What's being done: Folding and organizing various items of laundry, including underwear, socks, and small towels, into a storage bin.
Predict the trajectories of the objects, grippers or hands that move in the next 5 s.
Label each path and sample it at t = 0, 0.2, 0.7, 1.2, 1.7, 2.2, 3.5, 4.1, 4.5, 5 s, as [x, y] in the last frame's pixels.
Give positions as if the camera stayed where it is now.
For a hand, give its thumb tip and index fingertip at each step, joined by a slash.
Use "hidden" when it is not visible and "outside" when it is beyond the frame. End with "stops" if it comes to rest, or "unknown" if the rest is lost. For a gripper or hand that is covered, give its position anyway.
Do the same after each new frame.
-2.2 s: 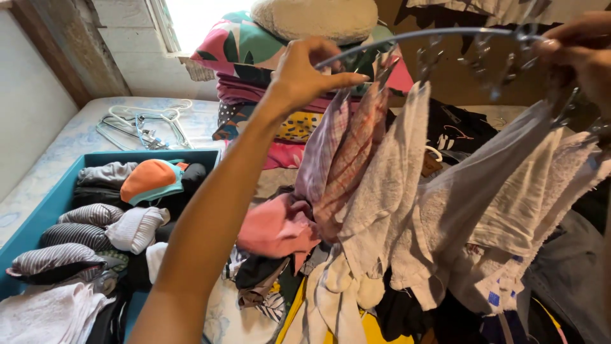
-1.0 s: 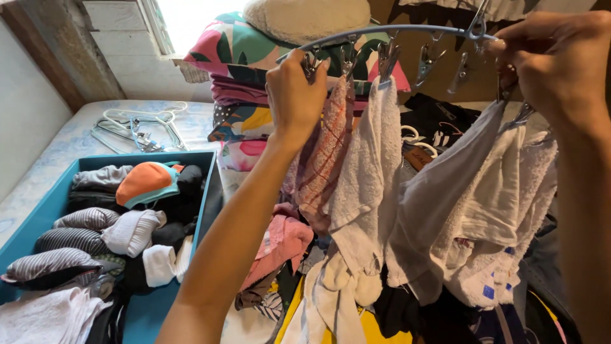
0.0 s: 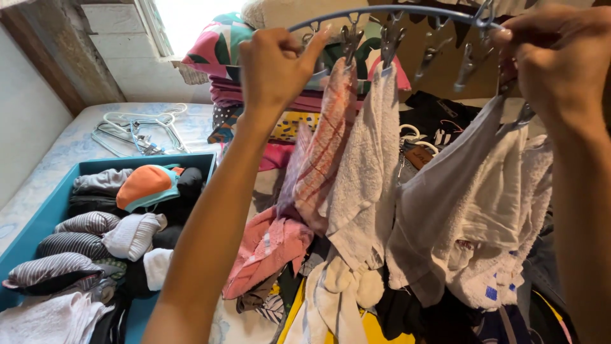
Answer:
blue curved clip hanger: [479, 32] [464, 42] [434, 62] [439, 70] [438, 67] [430, 72] [409, 67] [403, 81] [390, 46] [389, 37]
orange plaid cloth: [323, 148] [318, 163] [312, 184] [316, 164] [327, 214] [338, 291] stops
plain white terry towel: [365, 167] [366, 173] [358, 182] [361, 186] [367, 184] [364, 181] [289, 251] stops
grayish white cloth: [434, 196] [432, 199] [422, 208] [423, 212] [425, 214] [425, 212] [413, 216] [413, 219] [407, 201] [360, 231]
cream white cloth: [492, 196] [493, 190] [492, 197] [485, 197] [486, 204] [487, 202] [458, 201] [457, 204] [455, 196] [428, 193]
white towel with blue squares: [482, 272] [485, 267] [488, 268] [490, 267] [491, 269] [492, 268] [486, 264] [486, 265] [483, 254] [479, 253]
white towel with blue squares: [533, 196] [528, 211] [520, 259] [518, 258] [519, 261] [521, 260] [512, 246] [513, 249] [514, 236] [507, 236]
left hand: [324, 36]/[300, 60] [347, 49]/[318, 50] [340, 60]/[327, 65] [345, 59]/[340, 65] [344, 76]/[324, 69] [374, 59]/[367, 68] [425, 121]/[421, 105] [424, 116]/[419, 106] [400, 85]/[405, 74] [392, 81]/[386, 65]
right hand: [514, 34]/[500, 31] [498, 39]/[483, 36] [474, 64]/[458, 59] [457, 72]/[456, 68] [466, 73]/[459, 66] [454, 74]/[450, 70] [427, 70]/[427, 76] [414, 81]/[420, 90] [408, 45]/[410, 58] [404, 37]/[404, 47]

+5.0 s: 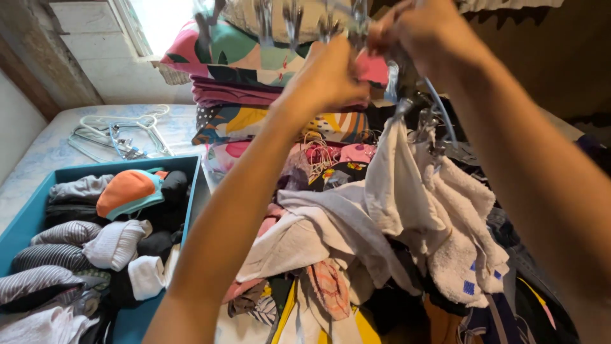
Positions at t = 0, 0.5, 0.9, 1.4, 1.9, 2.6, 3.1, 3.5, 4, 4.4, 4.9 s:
blue curved clip hanger: [359, 29] [373, 73] [367, 104] [353, 83] [344, 79] [334, 39] [318, 42] [301, 35] [294, 35] [284, 26] [171, 68]
cream white cloth: [401, 186] [396, 188] [391, 192] [396, 191] [402, 190] [315, 231] stops
white towel with blue squares: [456, 244] [453, 253] [450, 254] [450, 238] [450, 243] [425, 195] [425, 195] [406, 221] [391, 215] stops
white towel with blue squares: [482, 225] [485, 229] [476, 236] [474, 219] [476, 215] [462, 210] [458, 210] [450, 196] [452, 197] [425, 202] [386, 188]
left hand: [364, 73]/[358, 57] [363, 48]/outside [357, 98]/[348, 95] [346, 72]/[326, 87] [336, 68]/[314, 85] [318, 23]/[298, 41] [304, 31]/[281, 53] [284, 24]/[267, 45] [277, 27]/[261, 48] [266, 22]/[251, 44] [152, 62]/[146, 72]
right hand: [374, 29]/[375, 38] [395, 81]/[393, 87] [394, 110]/[393, 112] [428, 127]/[429, 103] [433, 100]/[433, 97] [443, 79]/[449, 71] [440, 88]/[442, 85] [442, 76]/[442, 75] [475, 73]/[452, 86] [444, 50]/[438, 59] [280, 90]/[276, 99]

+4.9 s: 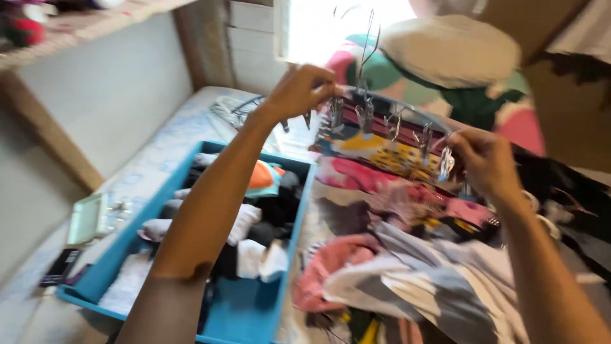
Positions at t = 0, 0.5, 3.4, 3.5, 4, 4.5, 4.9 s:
blue curved clip hanger: [363, 100] [275, 120] [252, 138] stops
white towel with blue squares: [559, 287] hidden outside [604, 237] outside outside [600, 197]
left hand: [341, 88]/[329, 95] [266, 119]/[263, 114] [483, 85]/[481, 79] [509, 90]/[510, 86] outside outside outside
right hand: [448, 140]/[437, 146] [318, 129]/[314, 138] unknown

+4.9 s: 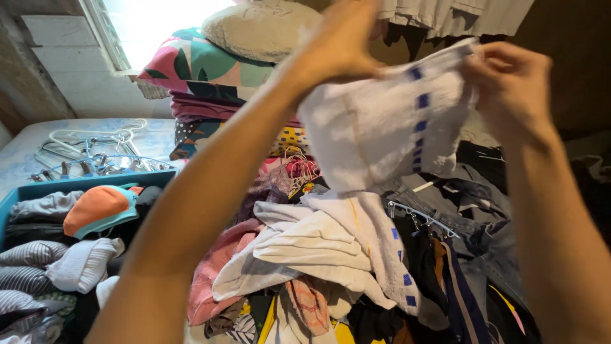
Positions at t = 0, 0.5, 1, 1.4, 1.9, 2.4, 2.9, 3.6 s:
white towel with blue squares: [387, 124] [375, 136] [364, 111] [381, 116] [338, 234] [332, 227] [335, 230] [332, 221]
left hand: [393, 70]/[380, 27] [429, 52]/[421, 44] [354, 18]/[347, 19] [322, 61]/[312, 60] [279, 222]/[274, 218] [292, 211]/[284, 212] [283, 209]/[281, 207] [274, 193]/[268, 196]
right hand: [472, 57]/[466, 54] [412, 103]/[419, 92] [439, 145]/[434, 149] [478, 113]/[476, 90] [425, 244]/[425, 245] [388, 224]/[384, 227] [406, 228]/[398, 226] [410, 233]/[405, 225]

